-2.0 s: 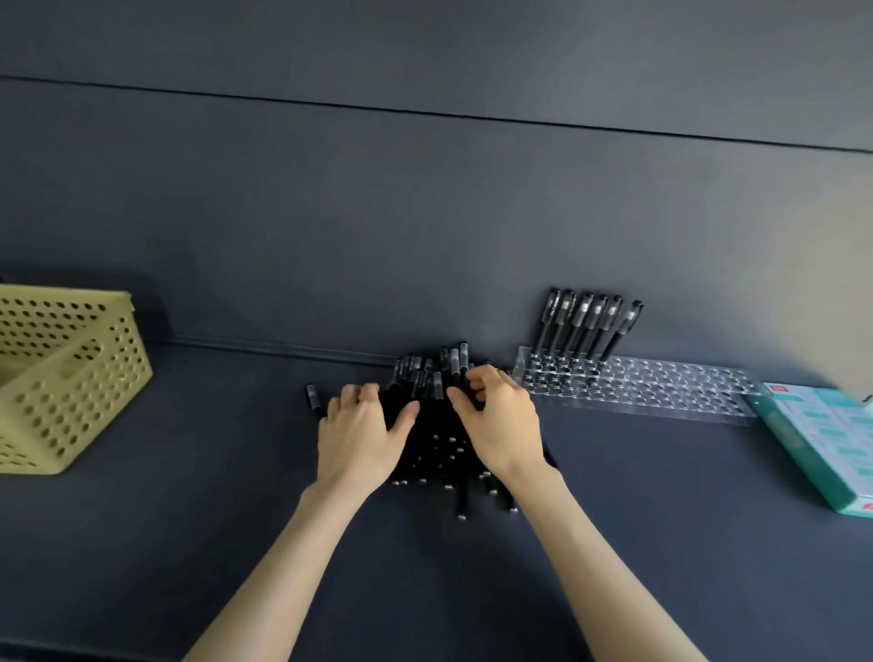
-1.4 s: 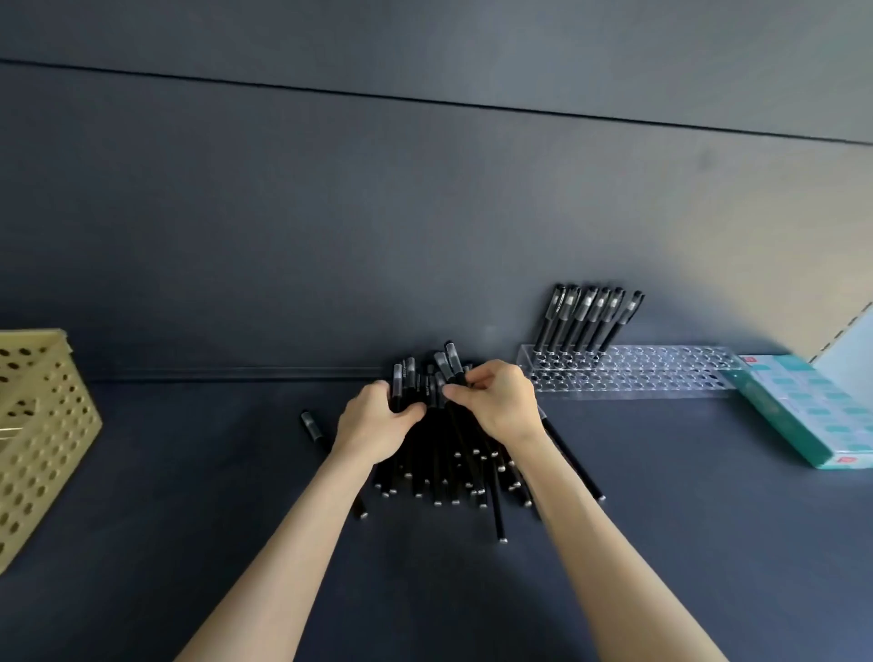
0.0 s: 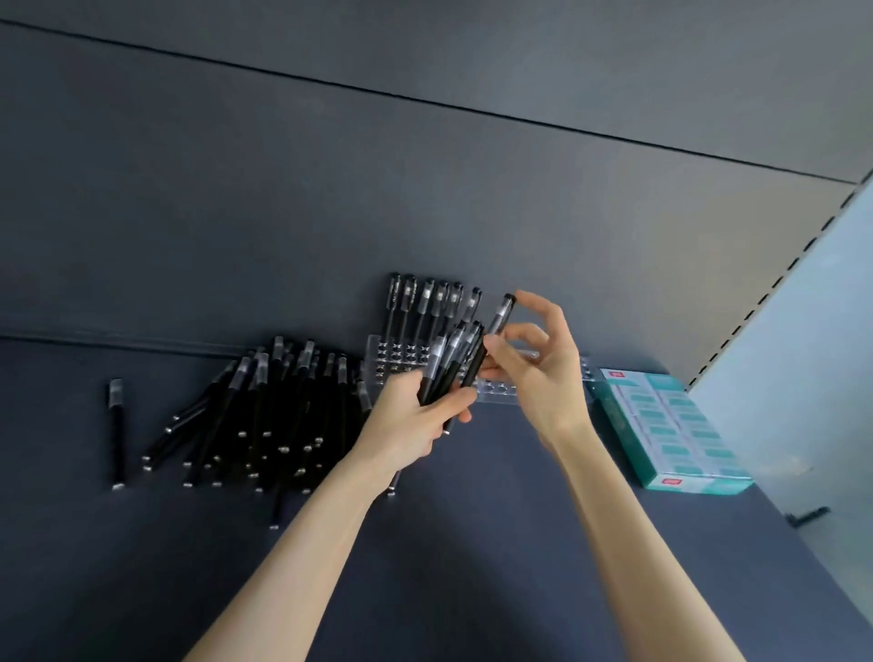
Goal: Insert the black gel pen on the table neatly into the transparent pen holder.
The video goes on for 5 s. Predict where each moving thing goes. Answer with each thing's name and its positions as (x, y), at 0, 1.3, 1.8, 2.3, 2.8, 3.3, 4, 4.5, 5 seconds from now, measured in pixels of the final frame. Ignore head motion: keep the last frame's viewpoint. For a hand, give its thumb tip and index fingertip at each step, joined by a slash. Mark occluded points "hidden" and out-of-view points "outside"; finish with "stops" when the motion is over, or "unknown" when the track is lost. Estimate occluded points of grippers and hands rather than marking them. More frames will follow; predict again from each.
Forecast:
black gel pen: (486, 347) (482, 319) stops
black gel pen: (458, 366) (457, 347) (497, 353) (522, 303) (496, 321) stops
black gel pen: (445, 364) (447, 352) (470, 363) (461, 356) (459, 353) (499, 355) (527, 307) (511, 322) (512, 319)
black gel pen: (427, 382) (433, 378) (452, 387) (443, 379) (443, 377) (469, 387) (460, 374) (463, 363) (493, 365)
left hand: (471, 390)/(464, 396) (466, 362)/(467, 377) (485, 374)/(492, 386) (464, 367)/(477, 374) (465, 362)/(476, 369) (492, 377)/(505, 380) (474, 368)/(488, 372) (468, 368)/(486, 368) (501, 380)/(500, 397)
right hand: (489, 336)/(509, 296) (503, 315)/(514, 291) (508, 339)/(508, 309) (531, 279)/(551, 258) (506, 309)/(509, 288) (507, 336)/(510, 319) (542, 287)/(551, 266) (521, 314)/(521, 292) (505, 344)/(513, 326)

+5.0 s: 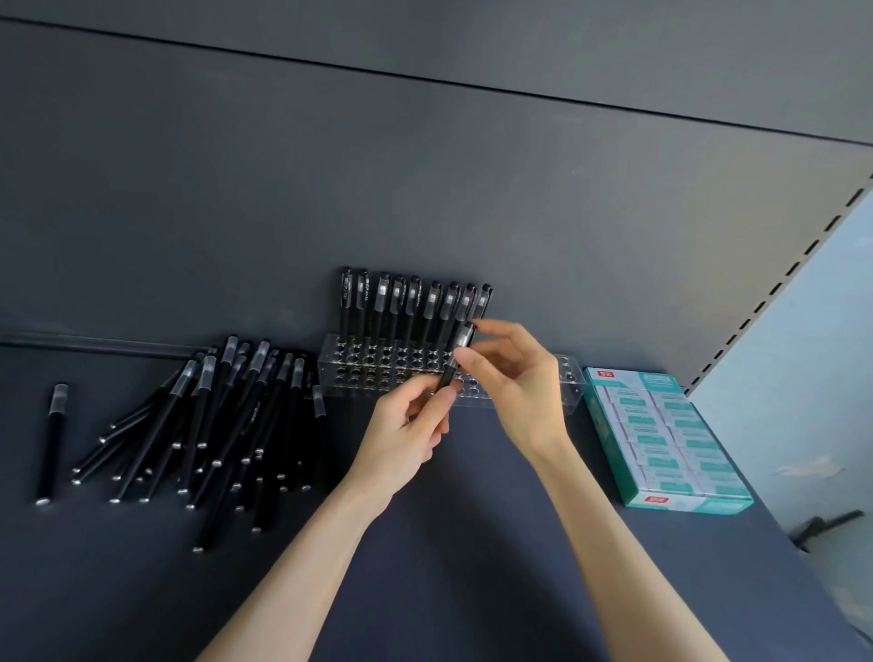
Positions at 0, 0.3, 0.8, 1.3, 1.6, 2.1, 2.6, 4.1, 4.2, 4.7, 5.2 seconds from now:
black gel pen: (450, 369) (488, 354) (501, 307) (494, 318) stops
black gel pen: hidden hidden hidden hidden hidden hidden hidden (224, 364) (273, 345) (510, 394) (541, 298)
black gel pen: hidden hidden hidden hidden hidden hidden hidden (159, 356) (209, 370) (457, 420) (470, 354)
black gel pen: hidden hidden hidden hidden hidden hidden hidden (169, 360) (217, 371) (438, 416) (452, 368)
left hand: (455, 386)/(456, 405) (444, 386)/(445, 377) (440, 389)/(437, 367) (438, 388)/(435, 367) (438, 392)/(435, 370) (381, 390)/(380, 384) (178, 406)/(158, 382) (204, 364)/(198, 387) (257, 387)/(245, 410) (485, 433)/(463, 445) (469, 368)/(472, 384)
right hand: (459, 347)/(468, 326) (507, 315)/(526, 293) (511, 280)/(523, 258) (502, 299)/(510, 279) (501, 305)/(504, 289) (472, 332)/(472, 320) (253, 398)/(262, 389) (259, 354)/(258, 349) (295, 355)/(297, 347) (521, 357)/(526, 345) (550, 275)/(566, 247)

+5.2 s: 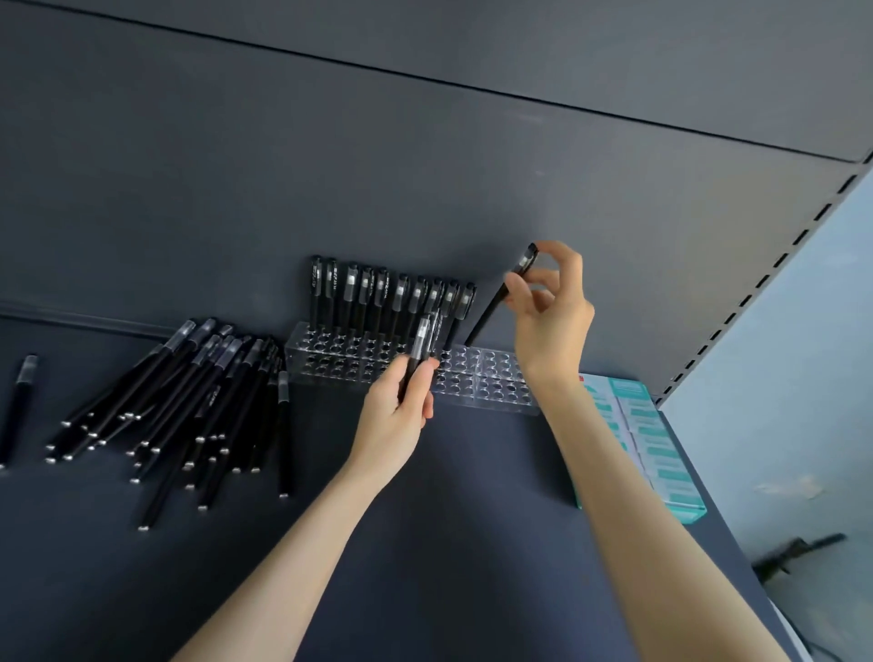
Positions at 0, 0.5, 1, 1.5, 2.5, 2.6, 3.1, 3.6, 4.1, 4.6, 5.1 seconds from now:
black gel pen: (501, 295) (473, 318) stops
black gel pen: (428, 347) (424, 345) (454, 357) (516, 313) (489, 319) stops
black gel pen: (413, 360) (408, 357) (429, 370) (423, 366) (441, 360) (452, 364) (494, 355) (519, 311) (503, 326) stops
left hand: (429, 361)/(434, 378) (422, 360)/(436, 373) (455, 384)/(462, 390) (429, 370)/(450, 379) (443, 374)/(456, 383) (452, 379)/(467, 387) (456, 387)/(460, 381) (451, 387)/(449, 366) (450, 392)/(447, 371) (345, 385)/(346, 381) (127, 395)/(123, 369)
right hand: (514, 273)/(531, 245) (480, 308)/(482, 285) (460, 343)/(472, 323) (542, 291)/(560, 271) (500, 319)/(508, 300) (482, 331)/(491, 316) (514, 331)/(534, 304) (537, 289)/(549, 264) (517, 319)/(520, 294) (430, 362)/(428, 353) (203, 387)/(219, 373)

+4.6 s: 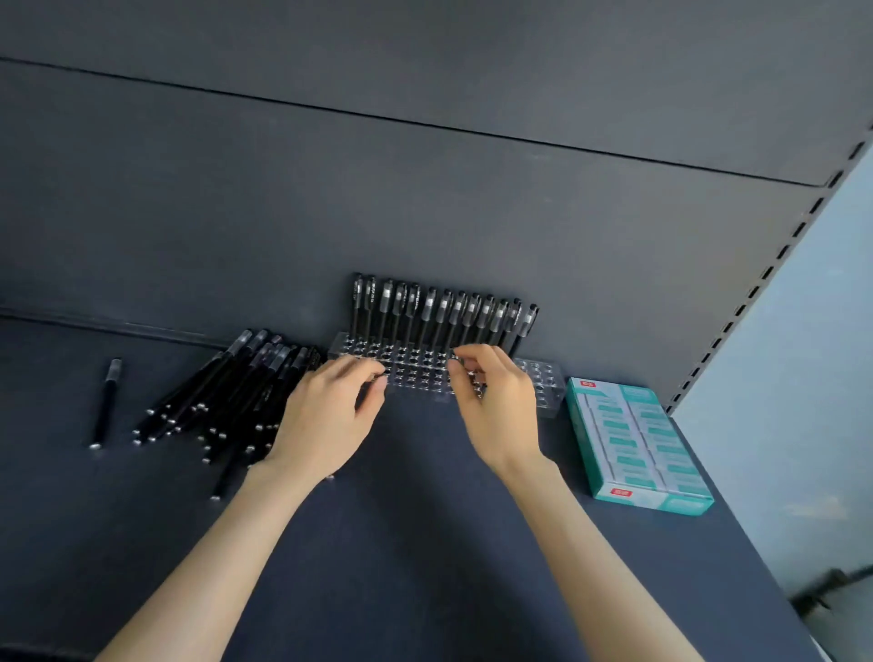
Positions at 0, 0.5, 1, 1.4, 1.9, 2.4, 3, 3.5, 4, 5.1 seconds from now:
black gel pen: hidden hidden hidden (271, 371) (275, 362) (445, 370) (566, 318) (533, 335) stops
black gel pen: hidden hidden hidden (208, 369) (211, 341) (413, 387) (480, 372) (482, 370) (513, 379) (549, 334)
black gel pen: hidden hidden hidden hidden (155, 319) (386, 380) (479, 365) (481, 363) (509, 373) (500, 372)
left hand: (384, 377)/(382, 377) (199, 388)/(194, 368) (219, 362)/(204, 354) (215, 362)/(208, 370) (206, 334)/(212, 356) (421, 411)/(416, 422) (483, 379)/(485, 399) (483, 382)/(494, 396) (509, 395)/(524, 405) (499, 387)/(509, 400)
right hand: (456, 359)/(453, 352) (262, 381)/(273, 371) (251, 364)/(285, 349) (258, 360)/(277, 357) (273, 341)/(282, 323) (452, 355)/(473, 326) (582, 303)/(599, 275) (545, 324)/(547, 302) (518, 365)/(523, 346) (559, 323)/(564, 301)

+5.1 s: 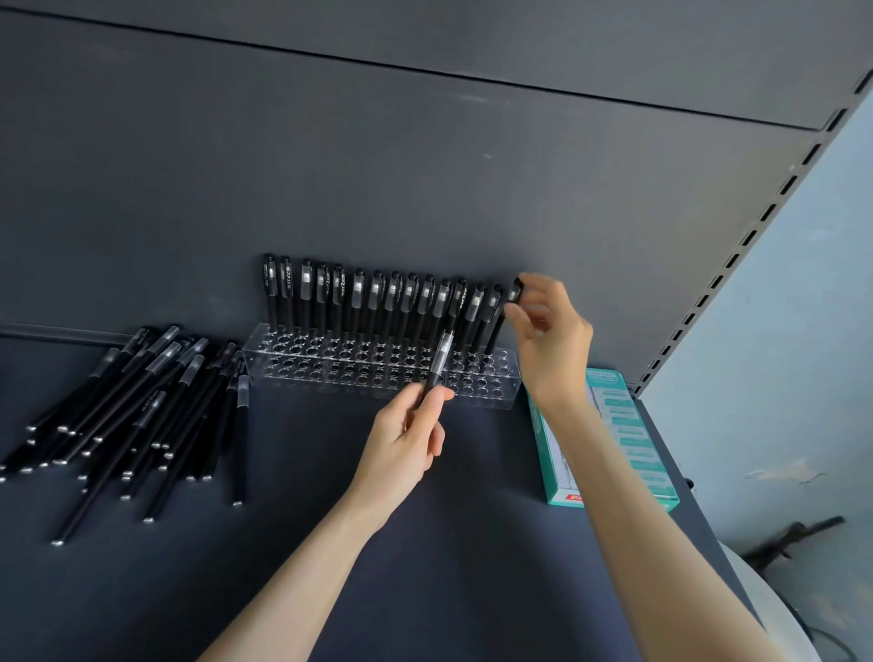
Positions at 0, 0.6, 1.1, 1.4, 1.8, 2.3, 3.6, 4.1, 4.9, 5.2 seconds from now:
black gel pen: (432, 375) (459, 384) (501, 374) (547, 308) (523, 316) (516, 325) stops
left hand: (439, 387)/(454, 400) (461, 400)/(465, 413) (447, 403)/(450, 389) (447, 389)/(440, 366) (445, 387)/(440, 365) (443, 388)/(440, 367) (24, 430)/(33, 407) (46, 390)/(44, 357) (82, 390)/(79, 388) (78, 379)/(82, 360)
right hand: (512, 306)/(519, 280) (479, 355)/(489, 335) (522, 344)/(527, 306) (576, 287)/(584, 247) (546, 304)/(541, 270) (537, 316)/(527, 285) (120, 407)/(142, 382) (104, 375)/(155, 354) (129, 363)/(162, 356) (127, 363)/(157, 356)

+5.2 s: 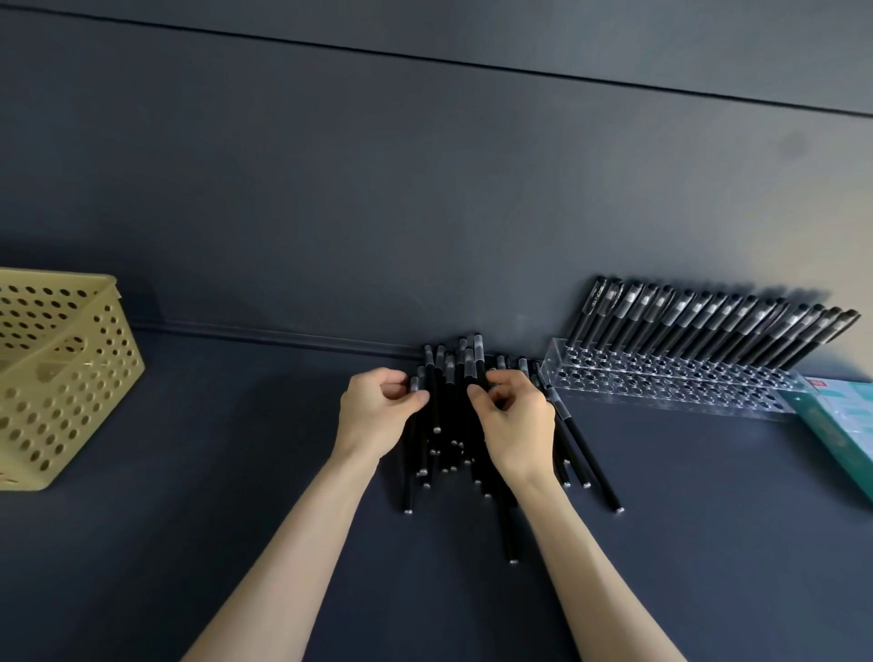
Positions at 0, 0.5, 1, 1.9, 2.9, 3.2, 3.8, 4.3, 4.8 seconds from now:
black gel pen: (482, 379) (481, 378) (482, 376) (687, 437) (641, 301) (611, 319) (606, 320) (626, 320) (626, 320)
black gel pen: hidden hidden hidden (638, 367) (556, 344) (560, 344) (571, 345) (596, 352) (683, 306)
bunch of black gel pens: (412, 426) (403, 408) (381, 396) (619, 391) (547, 378) (546, 381) (552, 383) (569, 384) (563, 387)
left hand: (425, 391)/(409, 373) (439, 389)/(407, 360) (395, 362)/(395, 357) (673, 367)/(657, 391) (571, 350)/(580, 353) (572, 354)/(585, 357) (580, 359)/(594, 363) (608, 370)/(614, 379) (578, 358)/(595, 368)
right hand: (474, 378)/(486, 370) (475, 377)/(485, 369) (479, 376)/(483, 366) (680, 429)/(657, 411) (631, 291)/(649, 244) (617, 298)/(617, 264) (614, 291)/(618, 279) (628, 314)/(629, 307) (706, 280)/(739, 257)

